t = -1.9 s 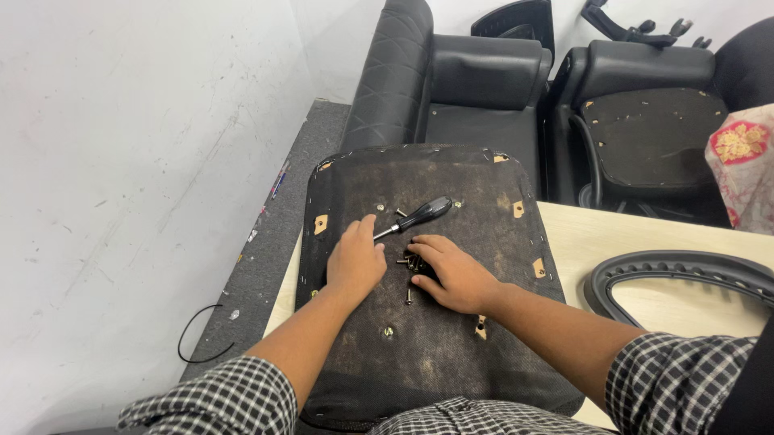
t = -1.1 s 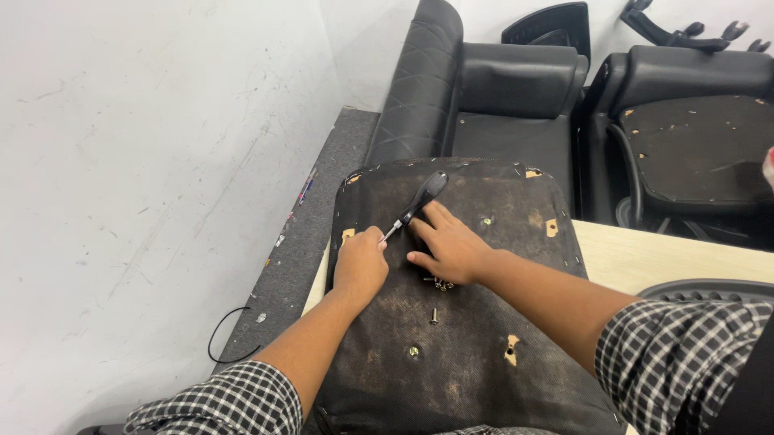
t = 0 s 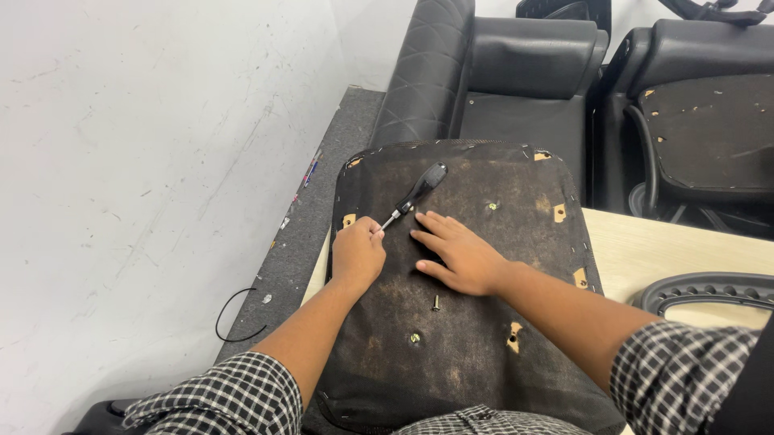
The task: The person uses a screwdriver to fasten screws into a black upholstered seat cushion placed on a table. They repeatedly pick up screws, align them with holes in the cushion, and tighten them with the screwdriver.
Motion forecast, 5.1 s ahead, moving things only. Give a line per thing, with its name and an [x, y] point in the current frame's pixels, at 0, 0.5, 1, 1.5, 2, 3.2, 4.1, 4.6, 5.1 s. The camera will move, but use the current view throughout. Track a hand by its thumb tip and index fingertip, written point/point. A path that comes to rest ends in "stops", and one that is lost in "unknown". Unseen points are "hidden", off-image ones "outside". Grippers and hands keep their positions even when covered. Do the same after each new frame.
black-handled screwdriver: [408, 205] [424, 222] [428, 242] stops
bunch of metal screws: [428, 271] [424, 273] [420, 274] [422, 277] [431, 278] [433, 268] [445, 274] [447, 276] [439, 285]
left hand: [381, 231]/[379, 235] [393, 236]/[392, 230] [406, 276]/[406, 264] [406, 287]/[411, 267] [418, 295]/[418, 277] [421, 306]/[418, 290] [419, 282]/[415, 281] [412, 274]/[412, 277] [414, 256]/[439, 281]
right hand: [418, 267]/[414, 232] [423, 293]/[422, 243] [432, 291]/[417, 278] [450, 288]/[428, 275] [466, 292]/[437, 275] [440, 272]/[450, 263] [445, 281]/[458, 272] [448, 279]/[464, 273] [437, 239]/[449, 250]

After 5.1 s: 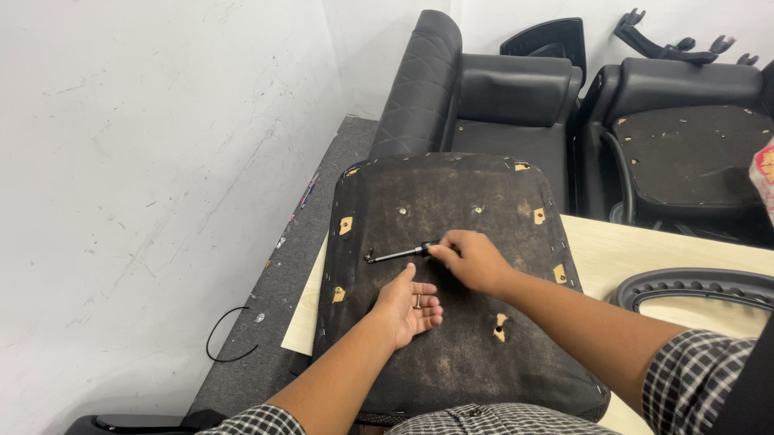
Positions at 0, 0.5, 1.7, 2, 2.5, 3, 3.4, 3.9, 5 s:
bunch of metal screws: [430, 286] [418, 291] hidden hidden [446, 260] [468, 289] [485, 321] [489, 324] [474, 314]
left hand: [410, 265]/[434, 290] [405, 264]/[434, 265] [437, 229]/[437, 260] [471, 241]/[461, 274] [475, 243]/[466, 260] [475, 259]/[460, 267] [478, 300]/[454, 299] [442, 295]/[458, 300] [445, 289]/[480, 303]
right hand: [432, 249]/[443, 259] [403, 276]/[413, 274] [453, 241]/[424, 261] [454, 249]/[435, 253] [458, 248]/[440, 246] [464, 263]/[440, 267] [506, 282]/[459, 304] [529, 282]/[466, 299] [470, 279]/[456, 299]

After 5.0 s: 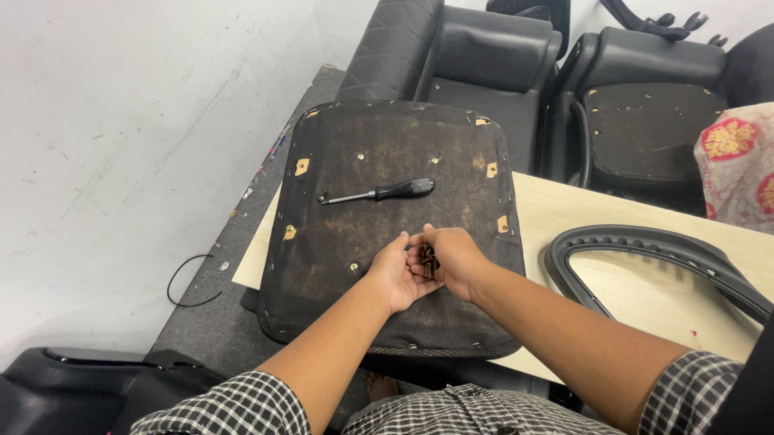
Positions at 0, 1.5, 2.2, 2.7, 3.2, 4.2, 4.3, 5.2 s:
bunch of metal screws: [428, 259] [416, 215] [417, 209] [417, 212] [414, 217] hidden hidden [416, 219]
left hand: [402, 234]/[436, 249] [398, 197]/[402, 225] [408, 220]/[410, 230] [415, 239]/[414, 245] [415, 241]/[415, 246] [406, 214]/[408, 222] [401, 217]/[404, 223] [364, 199]/[378, 215]
right hand: [427, 224]/[411, 243] [429, 233]/[430, 219] [427, 223]/[429, 207] [427, 227]/[435, 212] [425, 224]/[432, 215] [402, 222]/[400, 218] [399, 222]/[396, 217] [429, 204]/[416, 187]

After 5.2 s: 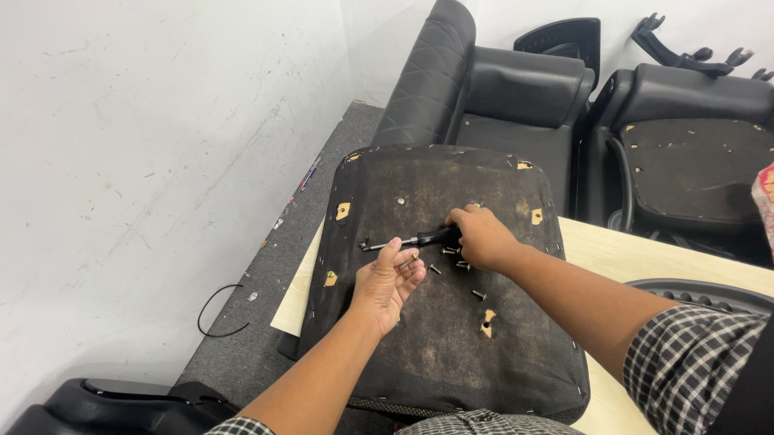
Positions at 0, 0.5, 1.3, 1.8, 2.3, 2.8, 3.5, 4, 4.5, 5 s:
black-handled screwdriver: [421, 239] [429, 223] [466, 241] [504, 253] [533, 246] [531, 246] [556, 254] [513, 276] [516, 287] [494, 302]
left hand: [402, 239]/[415, 254] [409, 245]/[412, 246] [396, 280]/[402, 275] [444, 308]/[441, 301] [457, 306]/[459, 302] [482, 310]/[473, 303] [449, 312]/[449, 294] [406, 327]/[419, 333] [366, 324]/[369, 343] [338, 286]/[329, 312]
right hand: [463, 241]/[450, 223] [465, 209]/[462, 197] [524, 203]/[510, 201] [556, 206]/[543, 195] [563, 206]/[564, 191] [575, 196]/[570, 176] [586, 219]/[588, 200] [568, 266]/[551, 276] [567, 282]/[553, 289] [543, 306]/[524, 309]

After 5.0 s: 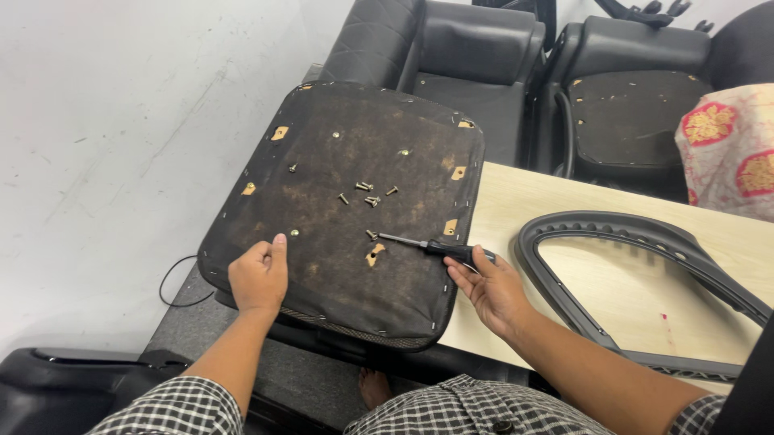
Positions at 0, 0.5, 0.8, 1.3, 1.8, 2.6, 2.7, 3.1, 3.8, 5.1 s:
black-handled screwdriver: [437, 248] [436, 241] [440, 236] [425, 238] [450, 211] [441, 189] [443, 187] [451, 197] [460, 241] [447, 227]
black upholstered seat cushion: [350, 204] [350, 204] [350, 204] [350, 204] [350, 204] [340, 201] [340, 202] [346, 205] [364, 228] [363, 236]
single metal screw: [371, 234] [373, 225] [381, 222] [356, 234] [343, 242] [341, 245] [340, 244] hidden hidden [339, 259]
left hand: [282, 237]/[276, 264] [298, 244]/[290, 262] [352, 249]/[346, 263] [367, 237]/[362, 231] [359, 239]/[348, 235] [359, 246]/[344, 243] [359, 245]/[344, 242] [359, 249]/[345, 247] [353, 254]/[334, 238] [327, 260]/[336, 253]
right hand: [479, 246]/[464, 252] [476, 243]/[467, 244] [482, 237]/[474, 237] [468, 232]/[458, 233] [466, 229]/[477, 223] [468, 213]/[459, 185] [470, 210]/[459, 184] [474, 217]/[470, 196] [478, 264]/[483, 246] [462, 257]/[464, 249]

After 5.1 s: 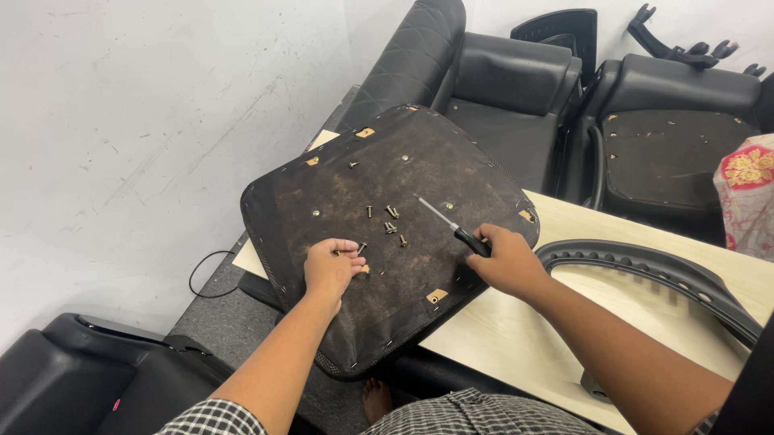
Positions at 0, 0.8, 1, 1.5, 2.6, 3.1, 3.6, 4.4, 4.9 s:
black-handled screwdriver: [461, 233] [420, 244] [414, 239] [416, 223] [341, 231] [338, 236] [310, 236] [310, 242] [311, 242]
left hand: [347, 254]/[357, 249] [329, 259]/[331, 254] [332, 256]/[333, 254] [318, 246]/[331, 246] [356, 223]/[346, 245] [353, 234]/[352, 253] [325, 237]/[322, 255] [325, 245]/[334, 265] [325, 246]/[335, 266]
right hand: [474, 262]/[475, 255] [437, 255]/[439, 242] [424, 241]/[430, 229] [443, 194]/[440, 208] [368, 254]/[365, 243] [380, 257]/[381, 248] [387, 262]/[381, 255] [373, 274]/[369, 269] [368, 279]/[367, 275]

